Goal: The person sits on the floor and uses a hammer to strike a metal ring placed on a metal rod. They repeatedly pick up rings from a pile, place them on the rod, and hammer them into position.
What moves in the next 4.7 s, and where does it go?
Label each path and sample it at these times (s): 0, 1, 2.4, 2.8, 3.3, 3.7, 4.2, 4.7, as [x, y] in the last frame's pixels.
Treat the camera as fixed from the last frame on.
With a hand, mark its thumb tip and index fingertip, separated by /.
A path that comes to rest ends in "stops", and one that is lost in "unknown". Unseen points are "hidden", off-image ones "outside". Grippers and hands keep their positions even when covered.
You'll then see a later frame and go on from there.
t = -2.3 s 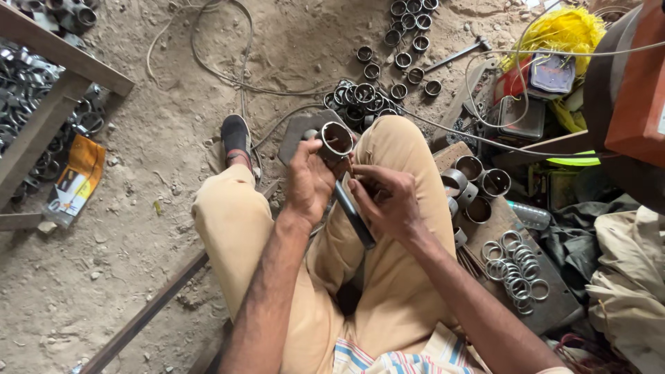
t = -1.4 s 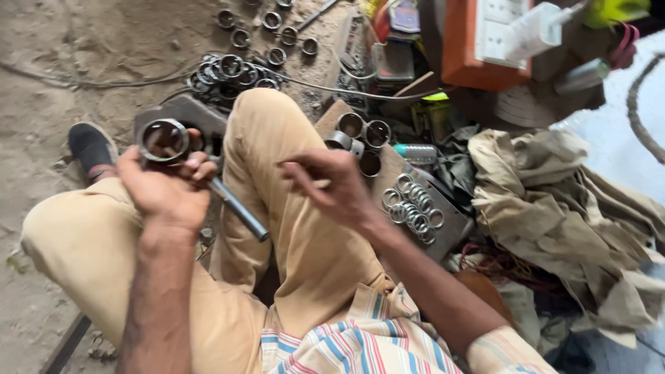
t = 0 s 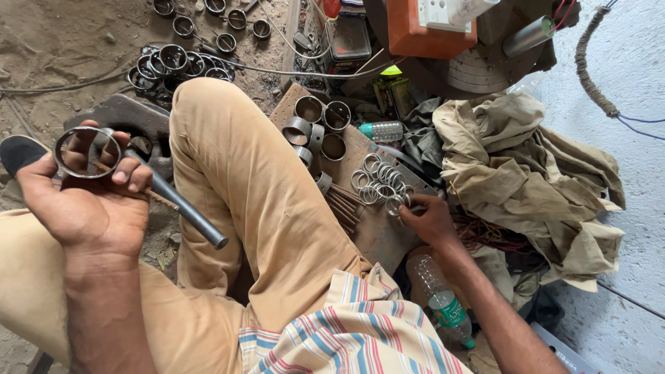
wide steel sleeve ring: [87, 155] [81, 157] outside [12, 161] [59, 177] [5, 172] [5, 170] [26, 164]
small thin silver ring: hidden hidden [340, 187] [307, 151] [55, 190] [21, 180] [26, 175] [47, 167]
thin copper-colored pin: [151, 194] [148, 201] hidden hidden [108, 224] [51, 214] [80, 197] [91, 190]
left hand: [46, 151]/[90, 133] [42, 156]/[84, 134] outside outside/[7, 125] [18, 184]/[59, 144] outside outside [32, 188]/[1, 124]
right hand: [400, 208]/[399, 205] [387, 197]/[388, 191] [344, 196]/[341, 191] [317, 157]/[317, 157] [93, 200]/[79, 188] [87, 218]/[77, 180] [116, 214]/[104, 198] [124, 199]/[111, 185]

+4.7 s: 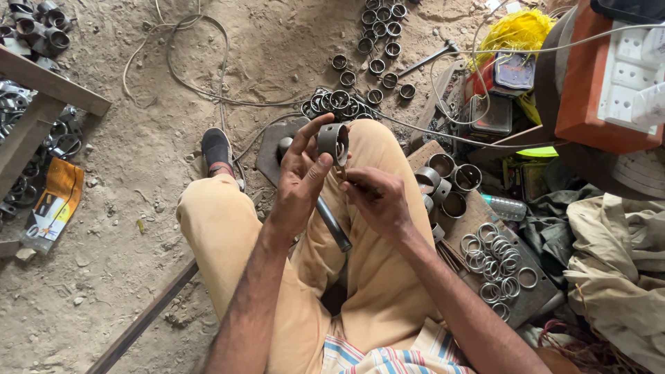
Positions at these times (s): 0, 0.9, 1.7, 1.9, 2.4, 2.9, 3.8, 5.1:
wide steel sleeve ring: [332, 143] [342, 155] [351, 170] [354, 174] [356, 170] [357, 169] [348, 161] [341, 144]
small thin silver ring: [341, 149] hidden hidden hidden hidden hidden [338, 169] [335, 154]
thin copper-colored pin: [342, 171] [350, 181] hidden hidden hidden hidden hidden [356, 170]
left hand: [332, 158]/[329, 117] [346, 172]/[339, 131] [357, 194]/[349, 147] [360, 202]/[352, 153] [360, 196]/[353, 151] [361, 197]/[354, 151] [360, 179]/[343, 145] [354, 151]/[334, 125]
right hand: [346, 185]/[342, 173] [351, 181]/[346, 170] [353, 186]/[350, 172] [354, 187]/[354, 173] [357, 180]/[352, 166] [358, 180]/[354, 165] [352, 180]/[352, 167] [353, 170]/[352, 158]

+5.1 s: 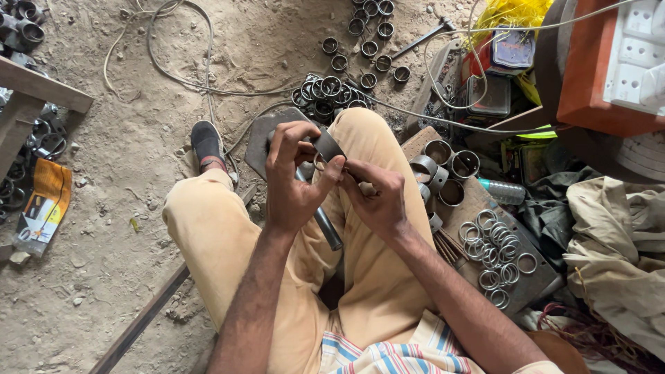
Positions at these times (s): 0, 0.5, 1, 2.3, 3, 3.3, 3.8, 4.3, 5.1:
wide steel sleeve ring: [328, 148] [325, 149] [320, 146] [320, 149] [324, 153] [320, 149] [312, 140] stops
small thin silver ring: [321, 161] [318, 163] [312, 158] [311, 163] [315, 165] [312, 162] [304, 157] [296, 153] [299, 154]
left hand: [342, 156]/[318, 129] [340, 156]/[314, 132] [335, 153]/[308, 126] [334, 158]/[305, 132] [338, 161]/[311, 135] [334, 159]/[307, 133] [325, 148]/[296, 122] stops
right hand: [343, 174]/[341, 161] [341, 175]/[340, 160] [338, 172]/[338, 157] [342, 174]/[334, 161] [338, 181]/[338, 168] [335, 177]/[335, 171] [329, 169]/[333, 168] [325, 165]/[323, 161] [326, 167]/[330, 168]

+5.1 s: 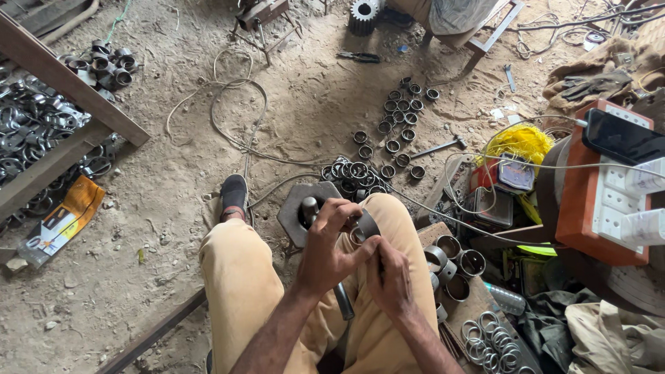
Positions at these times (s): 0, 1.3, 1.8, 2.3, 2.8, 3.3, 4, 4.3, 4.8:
wide steel sleeve ring: [365, 226] [365, 228] [368, 237] [366, 237] [366, 232] [367, 230] [368, 228] [372, 238] [369, 239]
small thin silver ring: [357, 236] [358, 239] [360, 247] [359, 246] [360, 242] [361, 241] [363, 240] [367, 253] [363, 253]
left hand: [378, 239]/[360, 209] [380, 241]/[360, 214] [382, 250]/[363, 221] [380, 251]/[362, 222] [378, 242]/[360, 219] [380, 240]/[360, 216] [381, 239]/[362, 216] [385, 250]/[365, 226] [385, 255]/[363, 226]
right hand: [368, 250]/[371, 251] [372, 250]/[368, 251] [370, 258]/[374, 261] [370, 252]/[371, 246] [374, 254]/[376, 244] [375, 254]/[373, 244] [373, 254]/[373, 245] [379, 261]/[382, 256] [380, 255]/[372, 257]

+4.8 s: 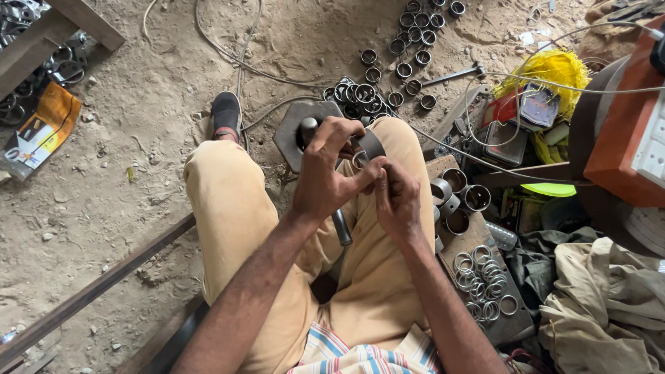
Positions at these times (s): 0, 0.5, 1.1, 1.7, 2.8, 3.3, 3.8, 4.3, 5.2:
wide steel sleeve ring: [368, 148] [368, 140] [377, 134] [385, 142] [383, 139] [374, 128] [384, 129] [374, 140] [370, 138]
small thin silver ring: [361, 159] [370, 148] [381, 136] hidden [390, 143] [381, 133] [389, 135] [371, 144] [369, 142]
thin copper-colored pin: hidden hidden [387, 148] hidden hidden [382, 146] [388, 146] [380, 150] [368, 132]
left hand: [383, 162]/[362, 129] [372, 159]/[344, 108] [368, 148]/[356, 99] [389, 163]/[385, 117] [387, 156]/[386, 115] [379, 139]/[373, 107] [387, 141]/[380, 108] [386, 152]/[379, 121] [362, 131]/[369, 127]
right hand: [378, 167]/[368, 169] [380, 167]/[373, 164] [396, 168]/[390, 156] [395, 164]/[390, 154] [387, 162]/[381, 156] [386, 161]/[385, 147] [390, 154]/[385, 149] [382, 164]/[387, 159] [375, 160]/[381, 153]

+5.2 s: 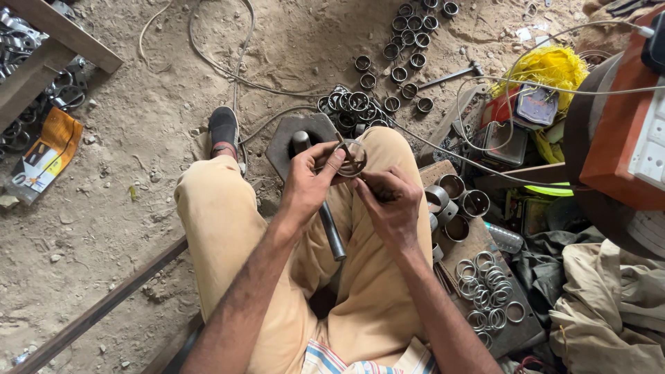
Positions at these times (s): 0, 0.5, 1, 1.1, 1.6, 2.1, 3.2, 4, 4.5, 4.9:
wide steel sleeve ring: [349, 159] [346, 155] [345, 152] [342, 150] [348, 160] [351, 161] [430, 41] [444, 87] hidden hidden
small thin silver ring: [348, 163] [346, 157] [345, 154] [342, 153] [347, 162] [347, 163] [430, 43] hidden hidden hidden
thin copper-colored pin: [347, 153] [346, 153] [346, 151] [346, 154] [347, 157] [349, 156] [431, 39] hidden hidden hidden
left hand: [340, 152]/[349, 146] [337, 150]/[344, 144] [333, 146]/[343, 146] [328, 143]/[341, 145] [341, 153]/[347, 147] [359, 175]/[347, 151] [284, 81]/[300, 80] [292, 84]/[308, 85] [300, 107]/[318, 106] [298, 152]/[319, 151]
right hand: [355, 182]/[362, 174] [353, 182]/[359, 172] [363, 173]/[362, 164] [372, 170]/[365, 161] [353, 184]/[358, 175] [358, 186]/[363, 180] [427, 57]/[433, 56] [427, 79]/[448, 73] [439, 123]/[433, 116] [474, 267]/[477, 263]

